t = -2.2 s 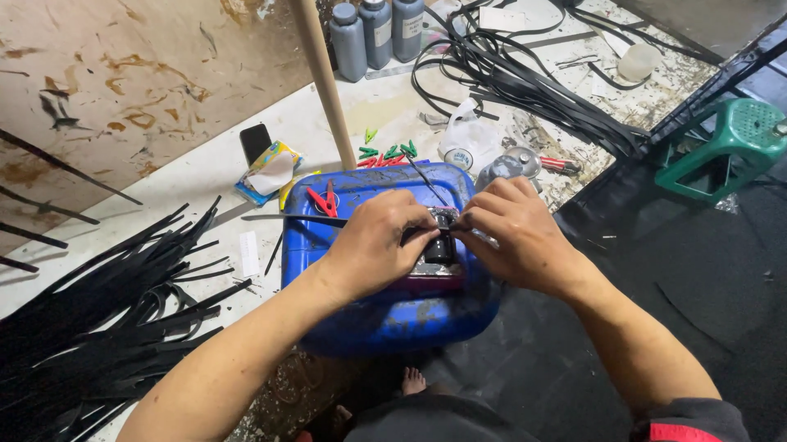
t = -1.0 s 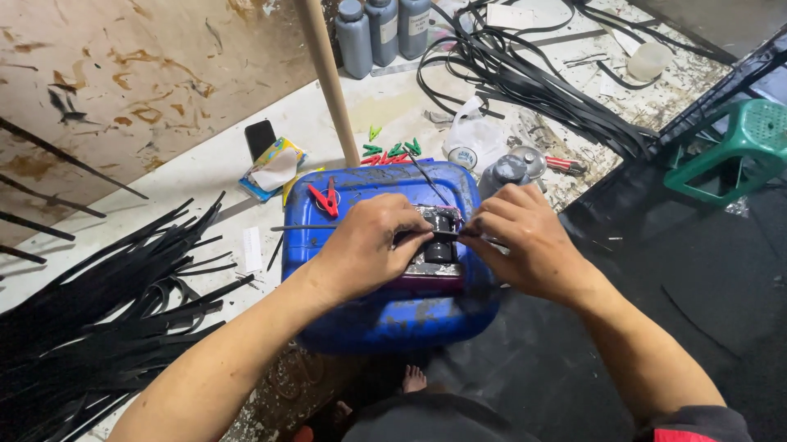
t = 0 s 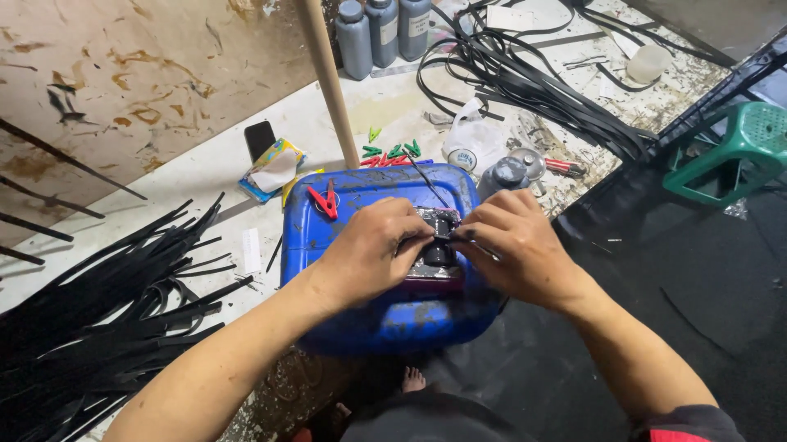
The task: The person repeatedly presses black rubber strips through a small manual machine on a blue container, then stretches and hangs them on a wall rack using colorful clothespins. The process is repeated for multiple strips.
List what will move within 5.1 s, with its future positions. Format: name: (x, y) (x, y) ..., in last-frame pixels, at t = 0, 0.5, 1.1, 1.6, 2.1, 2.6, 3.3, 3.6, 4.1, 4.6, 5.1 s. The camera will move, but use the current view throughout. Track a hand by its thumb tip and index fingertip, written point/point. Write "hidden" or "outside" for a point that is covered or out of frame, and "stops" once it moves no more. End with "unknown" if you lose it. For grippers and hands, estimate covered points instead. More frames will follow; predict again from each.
long black rubber strip: (448, 238) (478, 239) (505, 233) (500, 229) (499, 231) (555, 271) outside outside outside outside outside
left hand: (428, 239)/(431, 242) (428, 234)/(426, 243) (428, 230)/(438, 235) (452, 229)/(453, 234) (458, 235)/(462, 231) (487, 266)/(492, 255) outside outside outside outside outside
right hand: (453, 241)/(461, 242) (494, 244)/(498, 245) (527, 232)/(529, 237) (519, 232)/(545, 244) (514, 236)/(546, 247) (573, 279)/(589, 289) outside outside outside outside outside

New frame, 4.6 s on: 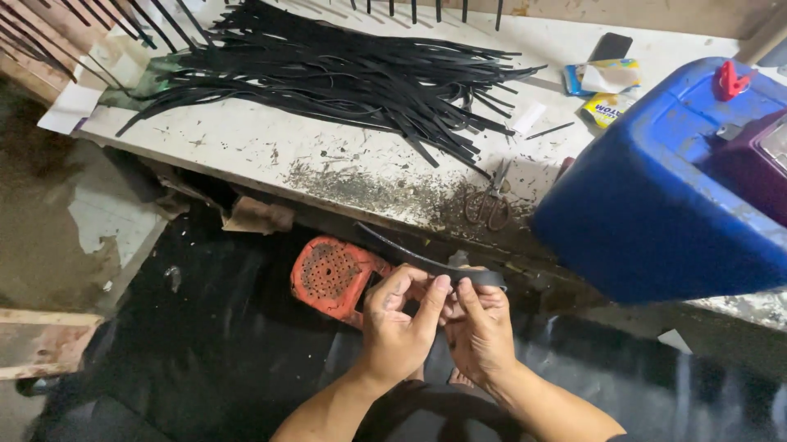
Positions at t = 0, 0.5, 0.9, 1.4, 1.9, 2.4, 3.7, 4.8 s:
long black rubber strip: (465, 275) (437, 269) (432, 273) (417, 283) (383, 292) (365, 302) (350, 313) (327, 315)
left hand: (445, 280)/(441, 298) (427, 277)/(428, 291) (423, 284)/(424, 295) (410, 296)/(412, 307) (386, 301)/(395, 305) (367, 307)/(378, 313) (364, 333)/(325, 331) (340, 323)/(348, 329)
right hand: (461, 283)/(453, 279) (450, 278)/(446, 290) (448, 281)/(441, 277) (437, 289)/(430, 288) (434, 285)/(431, 301) (436, 275)/(439, 291) (408, 284)/(415, 294) (405, 277)/(406, 286)

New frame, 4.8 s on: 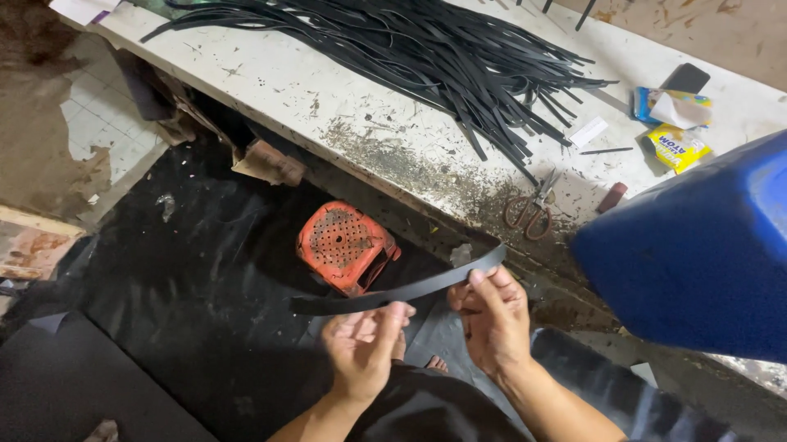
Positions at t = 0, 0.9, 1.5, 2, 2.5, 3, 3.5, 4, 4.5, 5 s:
long black rubber strip: (384, 297) (388, 290) (382, 275) (343, 261) (306, 212) (293, 56) outside outside outside outside
left hand: (399, 310)/(406, 317) (398, 298)/(408, 318) (369, 296)/(372, 297) (352, 267)/(352, 287) (316, 216)/(308, 252) (292, 54)/(281, 95) outside outside outside outside
right hand: (474, 275)/(471, 284) (483, 264)/(478, 275) (527, 220)/(532, 225) (428, 219)/(437, 232) (381, 177)/(392, 185) (377, 36)/(391, 55) outside outside outside unknown

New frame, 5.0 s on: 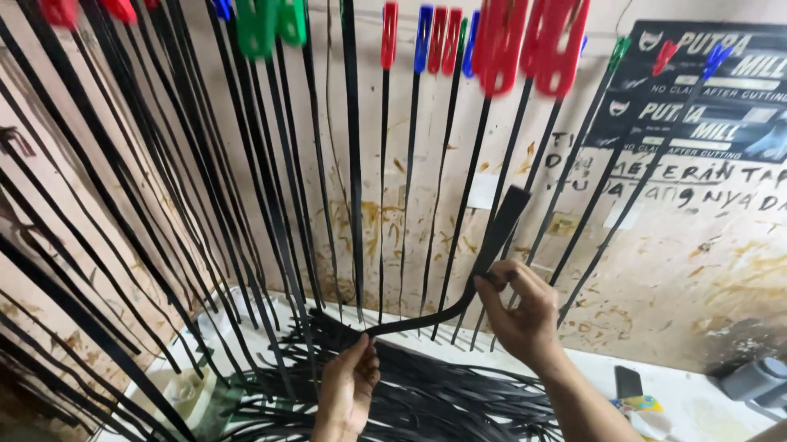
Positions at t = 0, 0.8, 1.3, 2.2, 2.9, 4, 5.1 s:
long black rubber strip: (384, 328) (442, 270) (429, 296) (417, 207) (429, 167) (435, 161) (409, 164)
left hand: (365, 338)/(370, 341) (452, 229)/(428, 222) (433, 177)/(429, 186) (425, 90)/(425, 100) (435, 36)/(419, 48) (441, 16)/(445, 19) (401, 116)/(408, 116)
right hand: (481, 279)/(486, 286) (454, 247)/(456, 252) (444, 255)/(449, 258) (467, 4)/outside outside outside outside

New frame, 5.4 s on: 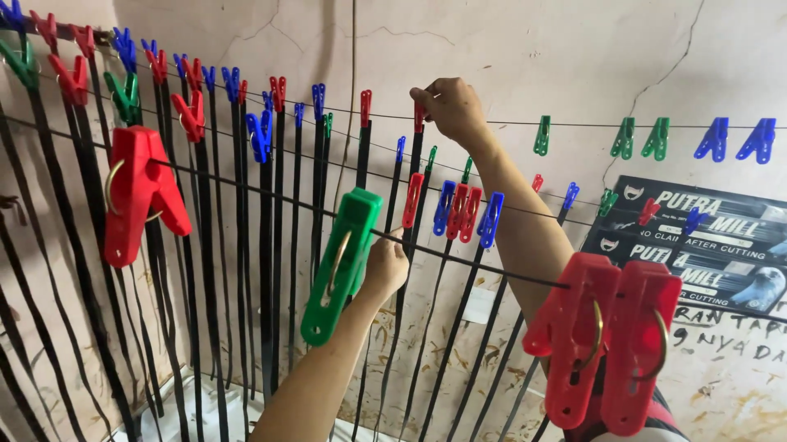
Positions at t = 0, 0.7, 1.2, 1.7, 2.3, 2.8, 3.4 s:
long black rubber strip: (401, 292) (403, 297) (410, 264) (392, 300) (392, 300) (392, 300) hidden
left hand: (398, 246)/(402, 229) (396, 256)/(402, 241) (419, 286)/(424, 275) (461, 401)/(465, 373) outside outside outside
right hand: (413, 91)/(421, 107) (441, 98)/(444, 106) (468, 199)/(472, 190) (489, 315)/(491, 324) outside outside outside

